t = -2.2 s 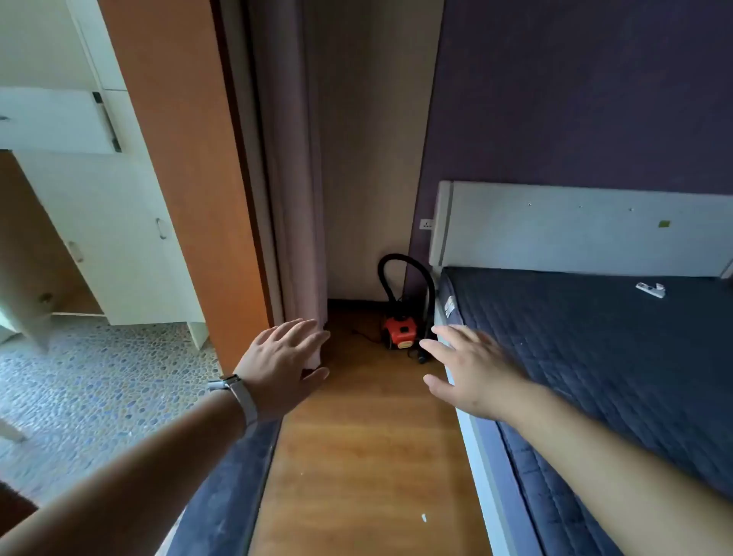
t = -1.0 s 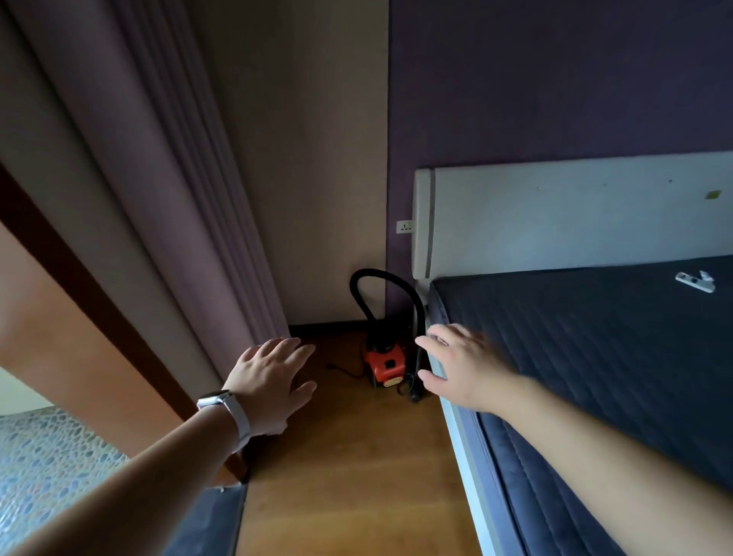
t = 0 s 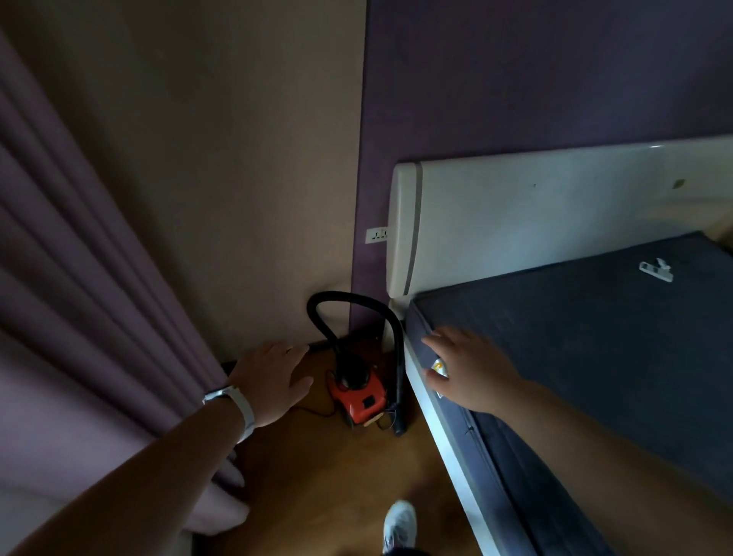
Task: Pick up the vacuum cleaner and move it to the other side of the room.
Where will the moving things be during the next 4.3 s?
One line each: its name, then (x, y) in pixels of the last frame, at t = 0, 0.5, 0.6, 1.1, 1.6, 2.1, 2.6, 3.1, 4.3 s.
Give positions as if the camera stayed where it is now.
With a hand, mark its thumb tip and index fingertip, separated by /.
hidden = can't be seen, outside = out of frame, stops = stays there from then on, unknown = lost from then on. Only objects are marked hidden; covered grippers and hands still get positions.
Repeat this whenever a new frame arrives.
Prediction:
red canister vacuum cleaner with black hose: (359, 393) (359, 393) (359, 393) (359, 393) (359, 393) (359, 393) (359, 394) (359, 405) (344, 383)
left hand: (314, 374)/(303, 343) (357, 300)/(346, 286) (362, 293)/(351, 280) (370, 317)/(366, 308) (361, 352)/(359, 344) (371, 354)/(373, 339) (368, 352)/(359, 353) (354, 368)/(352, 367) (349, 358)/(341, 355)
right hand: (422, 367)/(422, 333) (420, 303)/(421, 288) (422, 296)/(423, 281) (412, 313)/(417, 301) (396, 349)/(403, 339) (391, 348)/(399, 337) (383, 346)/(388, 341) (375, 371)/(388, 371) (379, 345)/(384, 341)

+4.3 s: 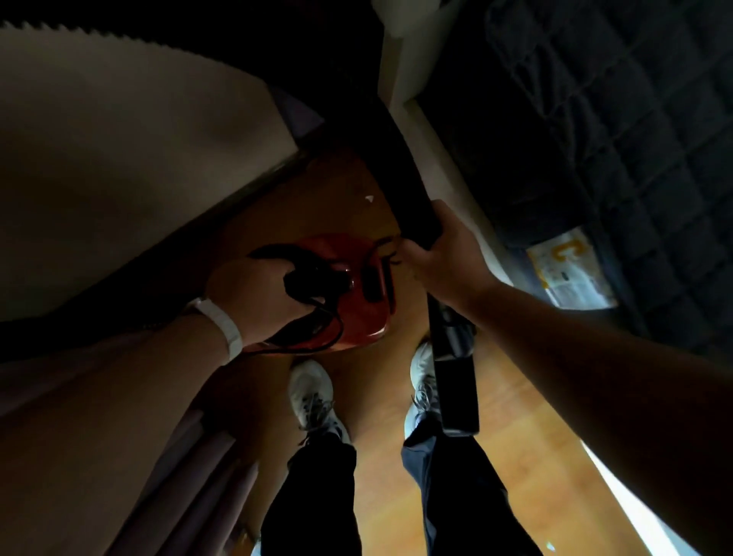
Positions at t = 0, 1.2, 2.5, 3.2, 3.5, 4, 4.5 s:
red canister vacuum cleaner with black hose: (326, 292) hidden hidden hidden hidden outside hidden

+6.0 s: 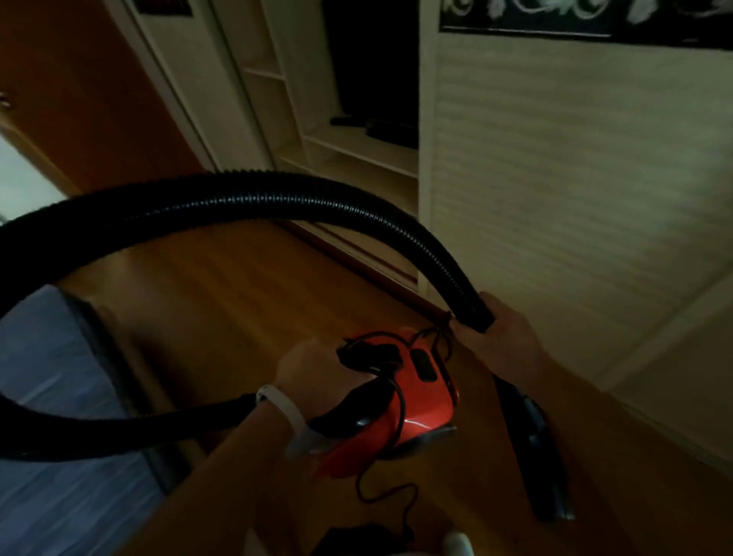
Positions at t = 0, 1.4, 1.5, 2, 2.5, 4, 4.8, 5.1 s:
red canister vacuum cleaner with black hose: (381, 399) (144, 252) (136, 240) (103, 210) (57, 191) outside outside outside
black power cord with plug: (407, 530) (167, 285) (159, 269) (110, 229) (62, 217) (14, 159) outside outside
left hand: (373, 367)/(349, 375) (142, 239)/(125, 247) (132, 229)/(117, 236) (94, 197)/(83, 203) (56, 184)/(47, 192) outside outside outside
right hand: (451, 323)/(458, 309) (168, 197)/(166, 192) (159, 192)/(161, 189) (122, 167)/(120, 162) (73, 150)/(73, 146) (2, 122)/(3, 120) outside outside

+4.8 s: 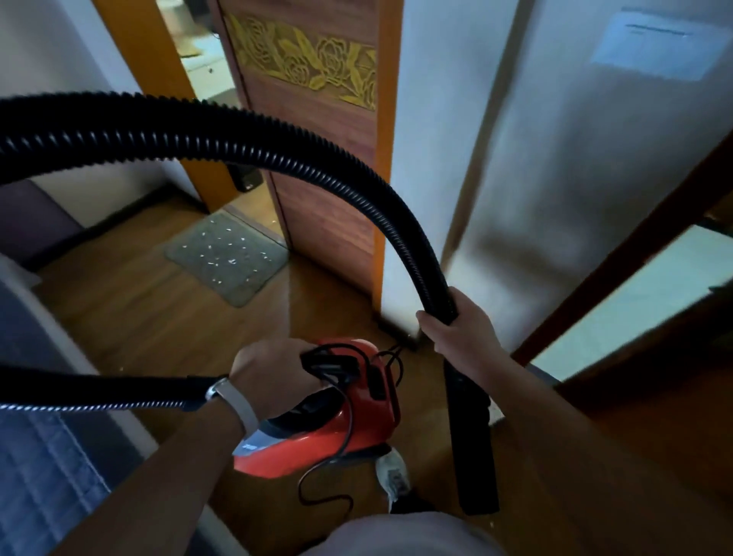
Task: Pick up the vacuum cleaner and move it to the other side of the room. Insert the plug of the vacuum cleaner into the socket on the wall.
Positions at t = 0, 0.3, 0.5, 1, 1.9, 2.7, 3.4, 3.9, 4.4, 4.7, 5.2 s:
red canister vacuum cleaner with black hose: (326, 407) (289, 327) (252, 310) (118, 254) (25, 176) outside outside (18, 121) (60, 159) (88, 191) (115, 223)
black power cord with plug: (344, 510) (306, 372) (268, 349) (115, 288) (56, 193) outside outside hidden hidden hidden (84, 226)
left hand: (335, 370)/(310, 375) (285, 300)/(263, 311) (242, 277)/(220, 289) (108, 217)/(94, 237) (9, 155)/outside outside outside (15, 117)/(7, 115) (54, 157)/(55, 158) (81, 187)/(84, 190) (113, 215)/(116, 218)
right hand: (417, 314)/(425, 300) (344, 231)/(351, 219) (294, 205)/(302, 202) (158, 158)/(167, 154) (53, 107)/(51, 97) (13, 89)/(14, 84) (43, 88)/(44, 86) (61, 87)/(67, 85) (93, 129)/(94, 126) (119, 164)/(120, 164) (146, 199)/(148, 200)

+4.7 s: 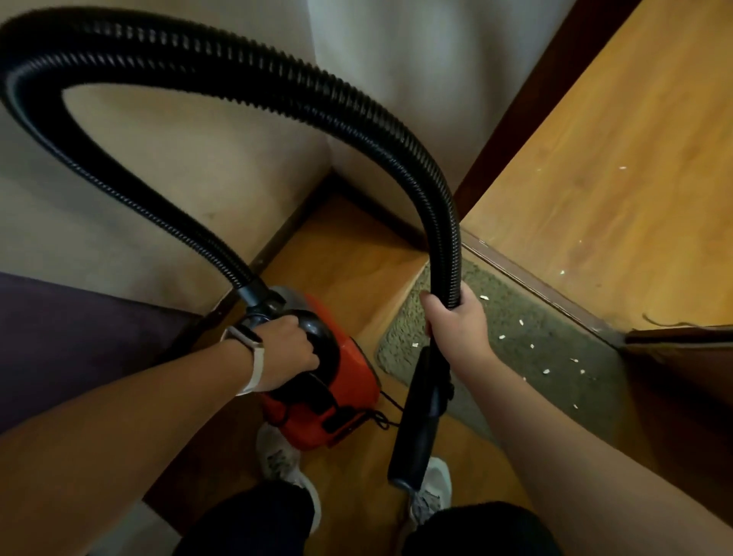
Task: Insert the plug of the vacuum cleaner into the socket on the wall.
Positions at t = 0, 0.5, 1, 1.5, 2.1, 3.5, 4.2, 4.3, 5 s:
red canister vacuum cleaner with black hose: (318, 373) (315, 355) (325, 343) stops
black power cord with plug: hidden (279, 410) (279, 410) (279, 410) (303, 327) (341, 304) (332, 315) (332, 323) (258, 380)
left hand: (294, 361)/(300, 364) (304, 332)/(308, 336) (304, 309)/(314, 303) (304, 332)/(290, 317) (310, 324)/(298, 335) (360, 364)/(362, 333) (328, 304)/(335, 320) (324, 304)/(329, 320) (222, 369)/(234, 370)
right hand: (425, 295)/(435, 299) (388, 301)/(396, 306) (388, 298)/(398, 296) (405, 319)/(427, 306) (348, 356)/(351, 344) (348, 300)/(351, 313) (344, 360)/(342, 362) (348, 361)/(352, 372) (293, 381)/(304, 389)

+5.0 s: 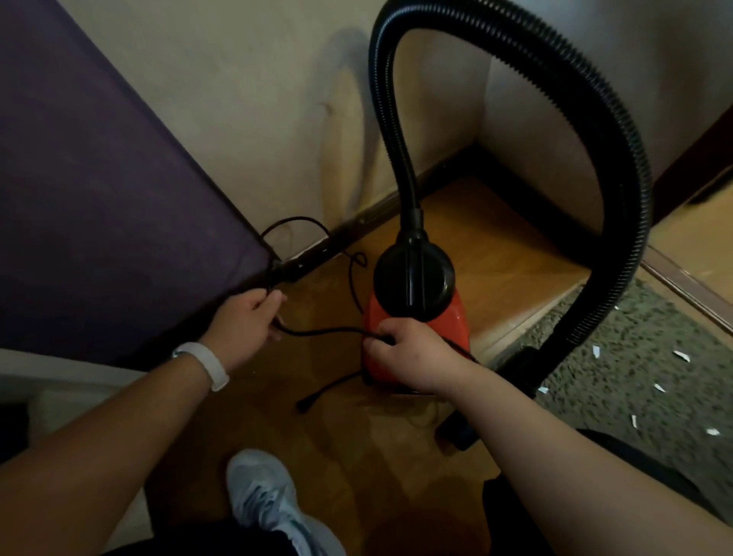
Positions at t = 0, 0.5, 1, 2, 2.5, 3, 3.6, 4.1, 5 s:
red canister vacuum cleaner with black hose: (415, 315) (415, 315) (401, 319) (407, 300) (409, 296) (416, 294) (386, 305) stops
black power cord with plug: (315, 332) (338, 376) (357, 377) (213, 308) (127, 309) (66, 292) (122, 265) (137, 241) outside
left hand: (276, 288)/(291, 300) (338, 361)/(334, 348) (355, 375)/(356, 371) (222, 306)/(224, 318) (137, 319)/(126, 328) (57, 305)/(47, 316) (146, 256)/(154, 267) (165, 237)/(157, 251) outside
right hand: (363, 339)/(377, 356) (397, 306)/(403, 295) (384, 308)/(412, 305) (390, 271)/(420, 278) (408, 250)/(437, 266) (417, 250)/(441, 266) (300, 254)/(305, 234) (216, 233)/(234, 249) outside/(15, 105)

